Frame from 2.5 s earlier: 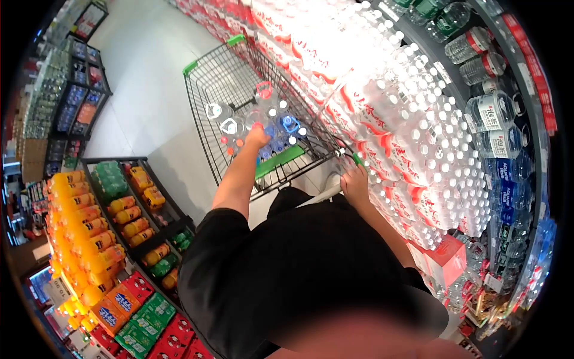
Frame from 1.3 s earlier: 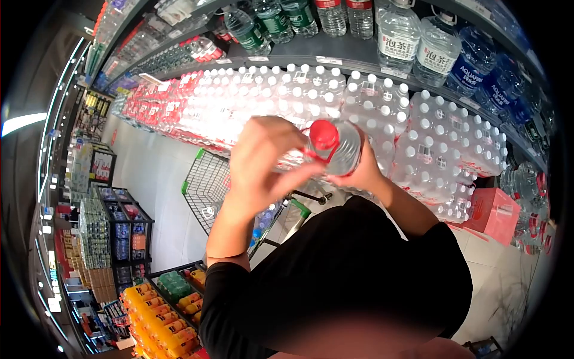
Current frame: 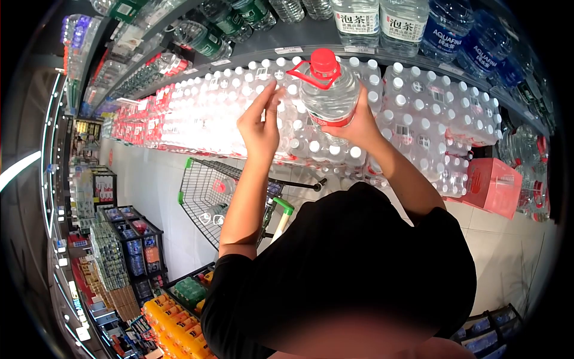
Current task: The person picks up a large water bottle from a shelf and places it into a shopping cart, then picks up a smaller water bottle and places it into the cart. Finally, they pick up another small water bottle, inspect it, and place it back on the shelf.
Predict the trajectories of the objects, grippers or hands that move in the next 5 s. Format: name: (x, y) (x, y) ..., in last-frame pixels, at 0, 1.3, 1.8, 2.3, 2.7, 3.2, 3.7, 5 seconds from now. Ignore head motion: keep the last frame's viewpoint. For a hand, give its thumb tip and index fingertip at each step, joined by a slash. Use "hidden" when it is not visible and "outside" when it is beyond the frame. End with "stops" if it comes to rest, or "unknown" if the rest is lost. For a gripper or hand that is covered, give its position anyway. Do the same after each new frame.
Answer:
large water bottle with red cap and red label: (329, 97) (325, 90) (320, 104) (283, 36) (297, 11) (315, 12) stops
left hand: (279, 103)/(279, 89) (313, 123)/(274, 80) (324, 134)/(314, 98) (298, 47)/(283, 24) (308, 23)/(304, 13) (304, 27)/(294, 17) (250, 168)/(247, 167) (244, 238)/(243, 237)
right hand: (321, 130)/(348, 75) (320, 136)/(324, 82) (313, 130)/(329, 77) (293, 38)/(291, 4) (305, 27)/outside (355, 109)/(357, 85) (301, 135)/(290, 117) (264, 229)/(265, 223)

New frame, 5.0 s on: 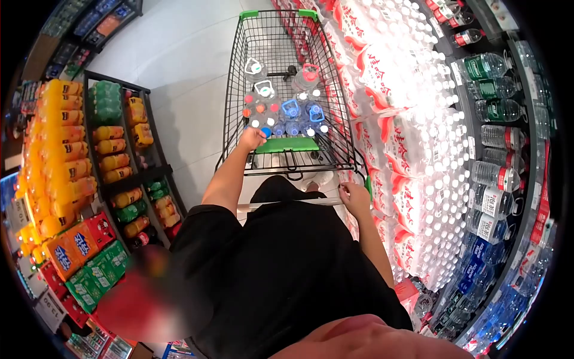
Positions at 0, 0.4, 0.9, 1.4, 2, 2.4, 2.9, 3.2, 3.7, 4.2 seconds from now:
black wire shopping cart with green trim: (283, 99) (283, 99) (286, 102) (290, 102) (292, 101) (294, 95) (295, 91) (297, 94) (308, 92) (308, 96)
left hand: (263, 141)/(264, 138) (259, 142)/(263, 141) (258, 138)/(262, 140) (257, 140)/(264, 143) (266, 144)/(263, 139) (267, 141)/(268, 135) (284, 117)/(285, 109) (305, 72)/(298, 82) (320, 73)/(316, 67) (313, 74)/(303, 76)
right hand: (341, 190)/(344, 185) (340, 189)/(343, 185) (342, 190)/(344, 186) (343, 190)/(347, 188) (345, 190)/(349, 190) (346, 187)/(349, 186) (347, 187)/(350, 187) (348, 188)/(351, 188) (355, 181)/(358, 181) (355, 175)/(358, 176)

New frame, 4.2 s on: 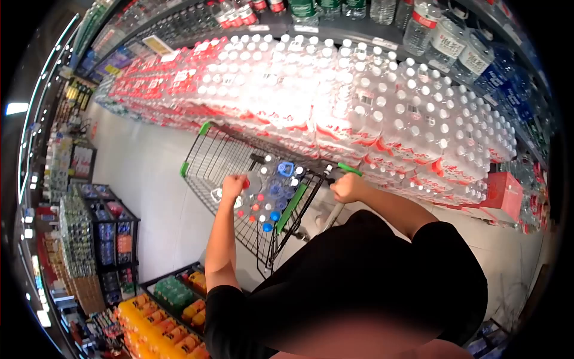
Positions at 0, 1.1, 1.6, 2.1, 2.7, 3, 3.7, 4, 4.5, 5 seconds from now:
large water bottle with red cap and red label: (251, 184) (402, 74) (401, 70) (393, 89) (393, 49) (392, 8) (401, 12) (396, 14) stops
black wire shopping cart with green trim: (253, 193) (385, 64) stops
left hand: (244, 174)/(243, 180) (420, 21)/(415, 26) (430, 73)/(415, 25) (426, 102)/(380, 62) (410, 57)/(382, 31) (409, 21)/outside (410, 14)/outside (390, 26)/(377, 12) (315, 93)/(311, 91) (275, 211)/(274, 210)
right hand: (336, 195)/(341, 191) (407, 102)/(404, 59) (411, 99)/(407, 55) (407, 107)/(405, 67) (442, 122)/(449, 98) (442, 137)/(453, 116) (440, 137)/(447, 119) (438, 138)/(444, 120) (427, 111)/(428, 92) (370, 137)/(358, 120)

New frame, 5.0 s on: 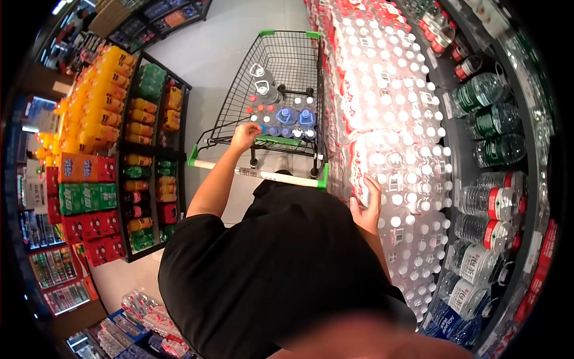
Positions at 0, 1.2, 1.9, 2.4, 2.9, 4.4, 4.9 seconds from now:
large water bottle with white cap and green label: (266, 92) (266, 92) (266, 92) (266, 92) (266, 92) (271, 80) (268, 84)
black wire shopping cart with green trim: (281, 99) (267, 69) (267, 61) (264, 61) (262, 60) (275, 52) (276, 52)
left hand: (259, 131)/(260, 130) (243, 107)/(241, 103) (244, 102)/(246, 100) (243, 103)/(244, 101) (235, 96)/(236, 95) (267, 75)/(267, 70) (261, 91)/(260, 85)
right hand: (355, 197)/(367, 179) (281, 128)/(290, 123) (278, 121)/(290, 123) (279, 122)/(289, 125) (282, 128)/(288, 132) (278, 147)/(288, 139) (279, 153)/(287, 145)

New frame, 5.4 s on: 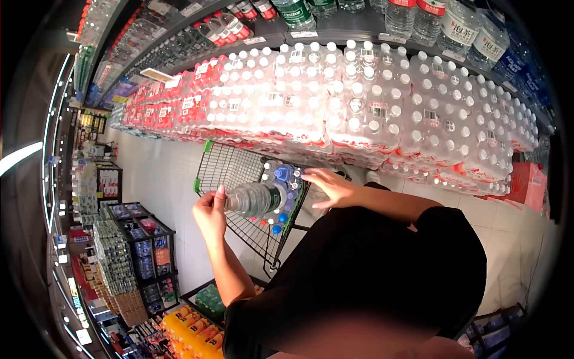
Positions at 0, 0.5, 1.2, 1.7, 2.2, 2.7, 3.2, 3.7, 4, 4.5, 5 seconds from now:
large water bottle with white cap and green label: (254, 199) (377, 95) (385, 73) (375, 74) (365, 75) (381, 91) (370, 67) (372, 71) (362, 74) (377, 74) (366, 13)
left hand: (223, 187)/(224, 194) (374, 59)/(365, 53) (400, 51)/(365, 11) (398, 55)/(363, 29) (374, 54)/(342, 35) (406, 85)/(371, 38) (397, 51)/(364, 17) (397, 56)/(355, 19) (382, 60)/(338, 28) (408, 61)/(375, 27) (395, 20)/outside
right hand: (316, 207)/(305, 177) (381, 131)/(388, 75) (407, 117)/(396, 67) (401, 119)/(389, 70) (389, 126)/(396, 74) (401, 126)/(384, 84) (374, 115)/(390, 70) (379, 113)/(393, 73) (385, 120)/(391, 83) (381, 116)/(395, 79) (363, 26)/(380, 6)

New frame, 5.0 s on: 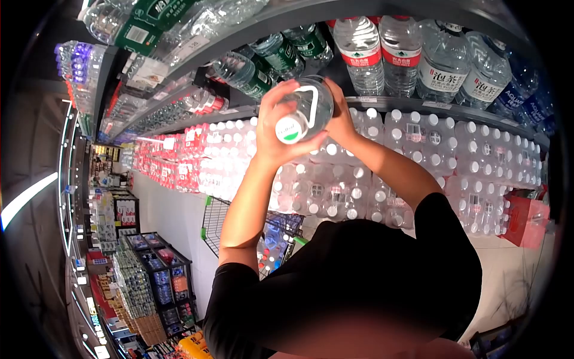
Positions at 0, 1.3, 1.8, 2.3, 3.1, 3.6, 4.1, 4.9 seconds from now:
large water bottle with white cap and green label: (305, 108) (306, 61) stops
large water bottle with white cap and green label: (254, 247) (254, 247) (254, 247) (254, 247) (252, 247) (254, 249) (257, 258) (250, 286)
left hand: (324, 133)/(294, 102) (290, 158)/(288, 154) (265, 263)/(263, 261) (251, 289)/(252, 287) (259, 259)/(253, 257) (258, 260)/(255, 261) (264, 275)/(262, 274) (227, 296)/(229, 298)
right hand: (312, 112)/(328, 82) (390, 194)/(392, 172) (304, 240)/(288, 233) (286, 270)/(278, 266) (292, 289)/(284, 277) (298, 289)/(288, 277) (297, 289)/(294, 281) (279, 296)/(264, 281)

